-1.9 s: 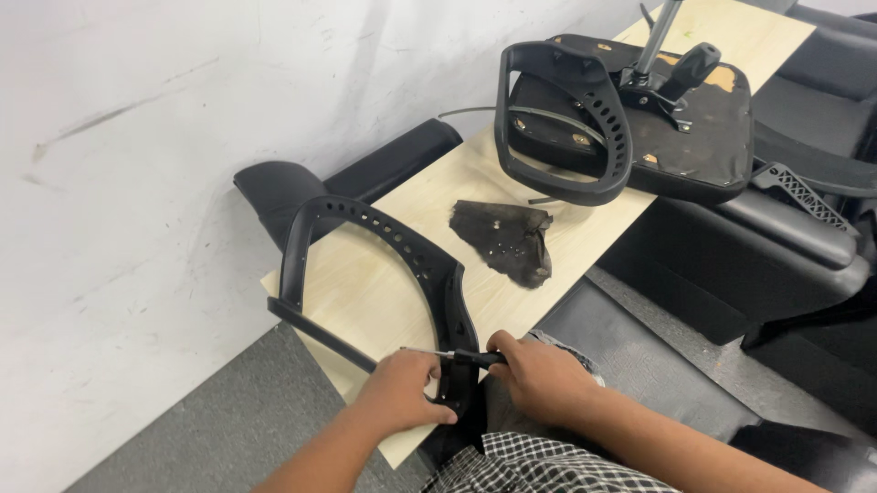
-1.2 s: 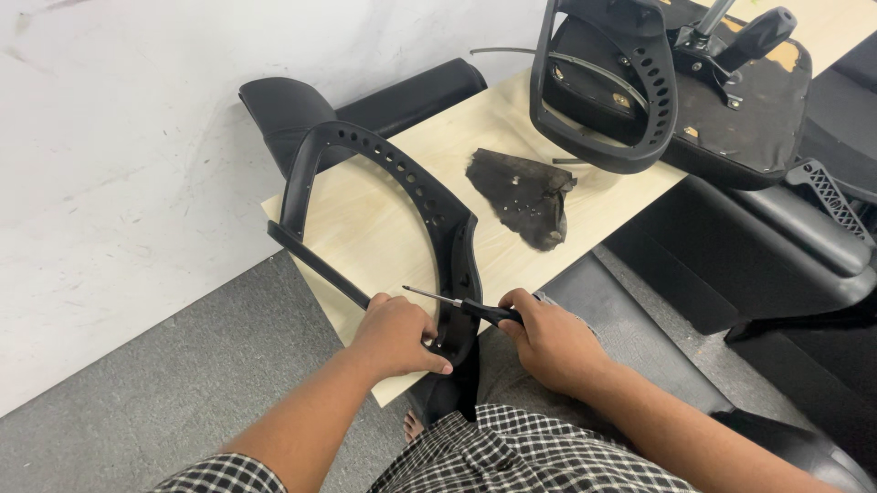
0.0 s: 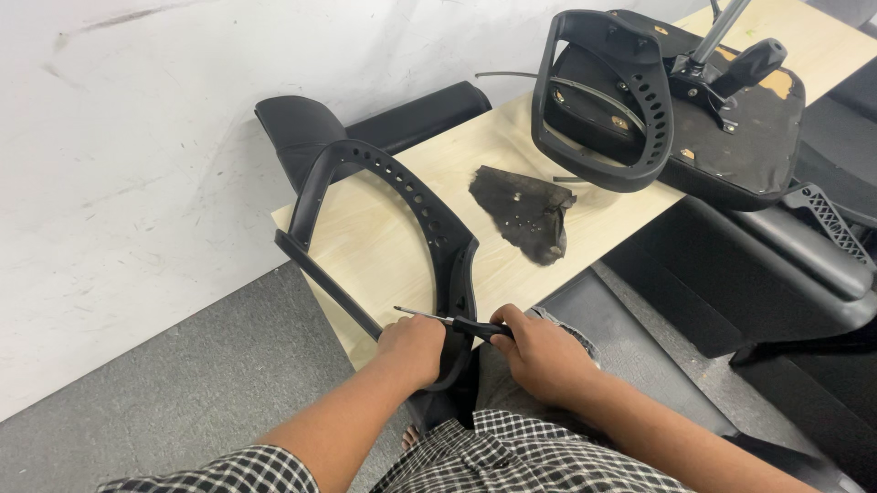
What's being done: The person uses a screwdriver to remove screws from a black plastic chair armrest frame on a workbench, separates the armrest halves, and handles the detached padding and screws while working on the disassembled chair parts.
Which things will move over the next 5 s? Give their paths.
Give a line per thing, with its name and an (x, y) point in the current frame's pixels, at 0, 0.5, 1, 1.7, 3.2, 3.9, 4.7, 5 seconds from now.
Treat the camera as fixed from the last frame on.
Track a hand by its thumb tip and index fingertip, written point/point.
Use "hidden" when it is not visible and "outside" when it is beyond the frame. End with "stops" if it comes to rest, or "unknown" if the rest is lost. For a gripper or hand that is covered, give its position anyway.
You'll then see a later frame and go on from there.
black-handled screwdriver: (462, 325) (458, 325) (459, 325) (443, 308) (354, 288) stops
left hand: (422, 361)/(426, 351) (428, 357)/(432, 352) (421, 358)/(432, 350) (423, 299)/(432, 304) (448, 272)/(447, 275) (464, 255)/(465, 255) (439, 263)/(439, 268) (459, 248)/(462, 256)
right hand: (495, 336)/(499, 328) (492, 338)/(496, 330) (493, 338)/(497, 332) (468, 323)/(475, 305) (458, 286)/(458, 277) (488, 241)/(487, 238) (552, 225)/(553, 229) (559, 218)/(562, 221)

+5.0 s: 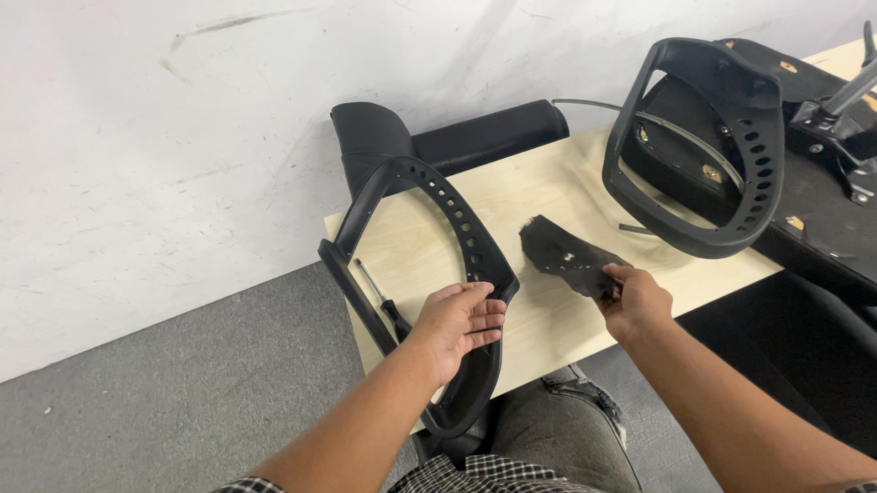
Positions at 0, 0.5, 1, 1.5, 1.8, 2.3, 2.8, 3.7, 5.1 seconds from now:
torn black fabric scrap: (573, 259) (571, 262) (485, 283) (469, 311) (467, 319) (461, 325) (460, 325) (453, 329) (440, 332)
left hand: (487, 287)/(490, 294) (507, 244)/(559, 282) (462, 247)/(474, 248) (460, 305)/(442, 294) (454, 317)/(439, 306) (457, 326)/(429, 319) (468, 340)/(435, 327) (472, 344)/(460, 327) (462, 342)/(456, 330)
right hand: (610, 267)/(613, 270) (616, 252)/(609, 257) (542, 287)/(535, 294) (498, 313)/(493, 313) (498, 318)/(493, 319) (476, 335)/(477, 333) (479, 342)/(478, 340) (478, 340)/(482, 327) (467, 339)/(468, 327)

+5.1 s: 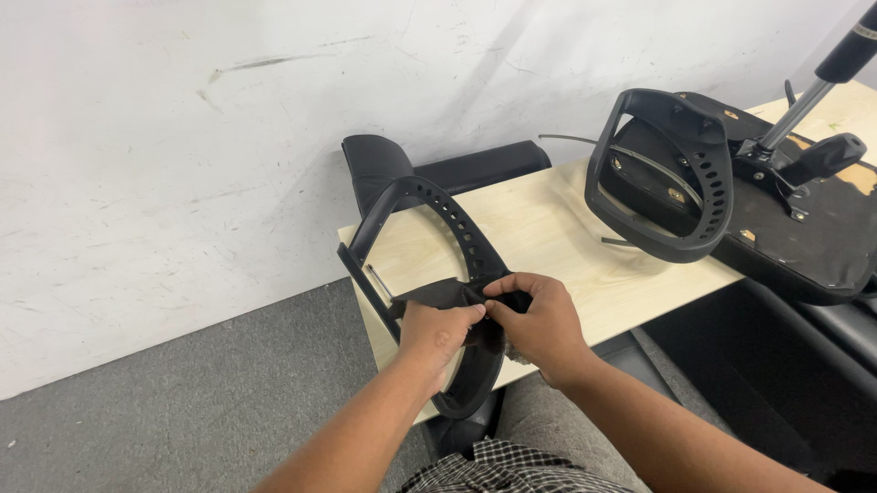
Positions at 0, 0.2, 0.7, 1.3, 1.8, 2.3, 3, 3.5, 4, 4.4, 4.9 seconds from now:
black plastic armrest frame: (484, 264) (484, 264) (484, 264) (484, 264) (484, 264) (484, 264) (484, 264) (484, 264) (478, 260) (473, 247) (484, 268)
black-handled screwdriver: (385, 290) (385, 290) (385, 290) (385, 290) (385, 290) (385, 290) (385, 290) (385, 290) (425, 309) (453, 284) (481, 290)
torn black fabric scrap: (463, 299) (462, 292) (465, 282) (496, 251) (562, 176) (584, 203) (585, 212) (534, 231) stops
left hand: (482, 309)/(474, 304) (480, 304)/(463, 298) (471, 303)/(462, 306) (476, 282)/(467, 276) (489, 226)/(491, 238) (521, 224)/(511, 232) (495, 252)/(476, 257) (421, 285)/(419, 288) (408, 325)/(394, 296) (429, 348)/(392, 320) (392, 315)/(372, 294)
right hand: (487, 304)/(486, 297) (486, 302)/(484, 297) (483, 302)/(481, 297) (523, 264)/(525, 256) (559, 247)/(558, 243) (594, 263)/(594, 258) (589, 266)/(609, 248) (478, 293)/(470, 278) (453, 346)/(442, 337) (479, 298)/(482, 296) (495, 302)/(497, 295)

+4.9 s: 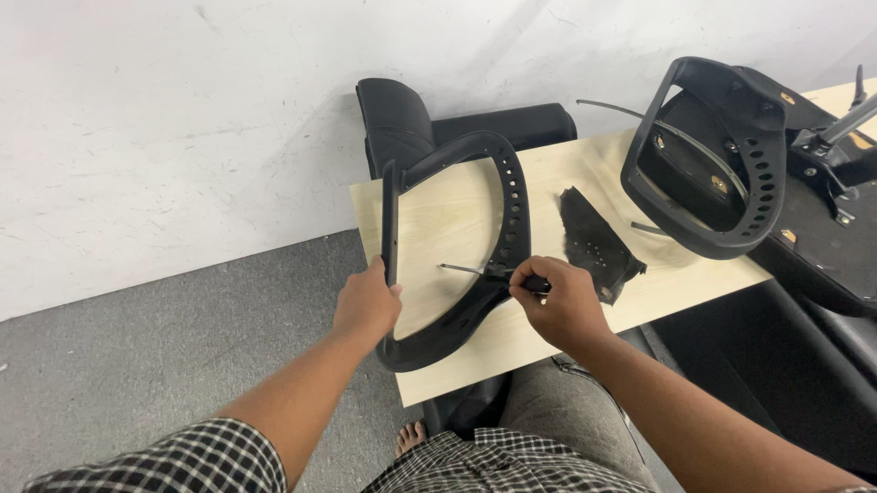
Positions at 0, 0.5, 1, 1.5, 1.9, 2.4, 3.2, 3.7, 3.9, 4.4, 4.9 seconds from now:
black plastic armrest frame: (508, 255) (504, 270) (496, 271) (492, 304) (491, 303) (488, 305) (489, 304) (485, 309) stops
black-handled screwdriver: (499, 275) (531, 253) (518, 239) (514, 253) (501, 255) (499, 248) (481, 252) stops
left hand: (399, 289)/(379, 264) (468, 318)/(449, 292) (429, 349)/(459, 301) (414, 331)/(437, 309) (448, 363)/(438, 308) (455, 363)/(436, 308) (437, 352)/(439, 308) (425, 356)/(434, 321) (442, 369)/(434, 320) (447, 373)/(435, 317) (445, 375)/(435, 312)
right hand: (512, 290)/(516, 282) (534, 255)/(545, 233) (520, 235)/(529, 211) (516, 243)/(525, 215) (499, 244)/(506, 216) (496, 229)/(515, 209) (468, 233)/(479, 224) (480, 244)/(468, 234) (456, 229)/(479, 220) (483, 245)/(473, 240) (484, 231)/(476, 219)

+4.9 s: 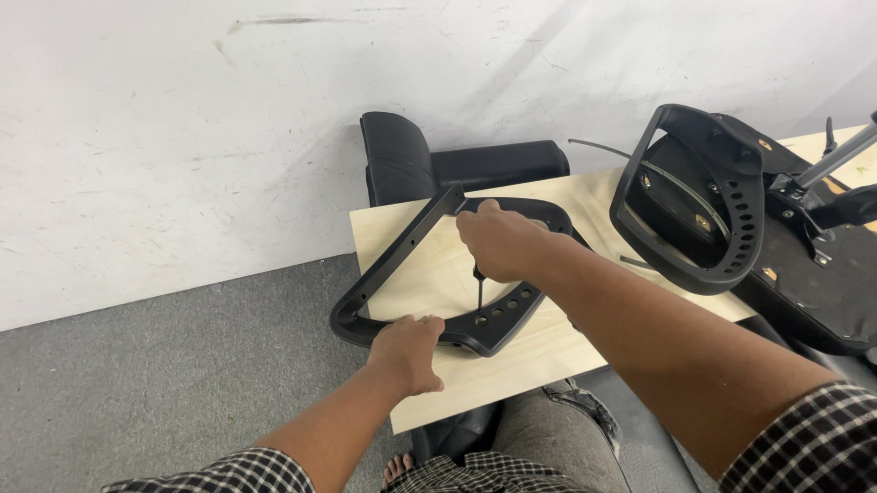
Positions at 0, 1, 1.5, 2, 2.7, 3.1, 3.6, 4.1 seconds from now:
left hand: (440, 392)/(432, 329) (433, 389)/(431, 333) (443, 393)/(433, 332) (437, 394)/(432, 327) (446, 405)/(443, 293) (437, 416)/(448, 308) (429, 423)/(445, 323) (428, 426)/(444, 328)
right hand: (484, 251)/(476, 240) (476, 243)/(493, 242) (461, 243)/(492, 254) (474, 249)/(488, 234) (483, 248)/(495, 236) (493, 253)/(489, 248) (475, 248)/(496, 244) (469, 253)/(499, 249)

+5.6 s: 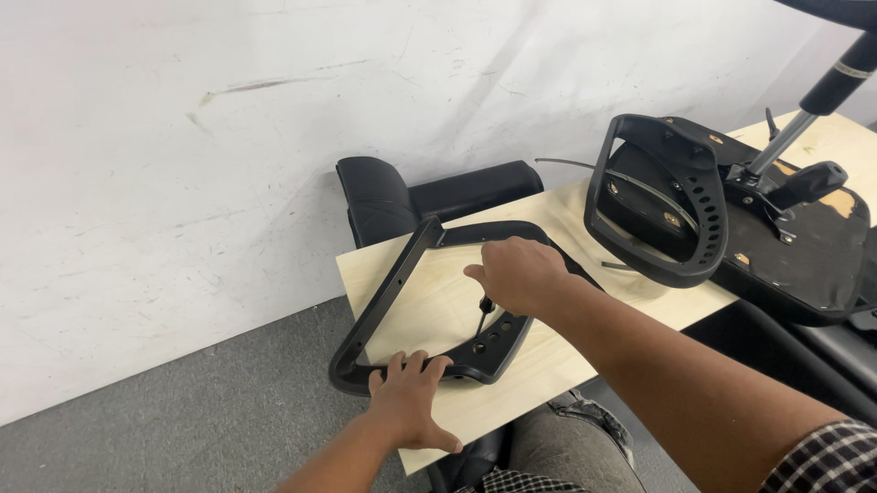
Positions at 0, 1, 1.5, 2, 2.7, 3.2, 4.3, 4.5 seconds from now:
black-handled screwdriver: (486, 304) (484, 302) (488, 308) (487, 297) (486, 307) (476, 322) (483, 307) (478, 303)
left hand: (451, 457)/(445, 365) (440, 444)/(438, 363) (444, 447)/(439, 368) (443, 440)/(435, 365) (442, 444)/(438, 363) (440, 456)/(438, 366) (450, 460)/(439, 360) (448, 458)/(440, 360)
right hand: (473, 271)/(499, 281) (476, 279)/(493, 275) (467, 275)/(496, 282) (489, 284)/(485, 277) (487, 285)/(485, 276) (475, 292)/(470, 282) (469, 285)/(487, 270) (488, 295)/(475, 277)

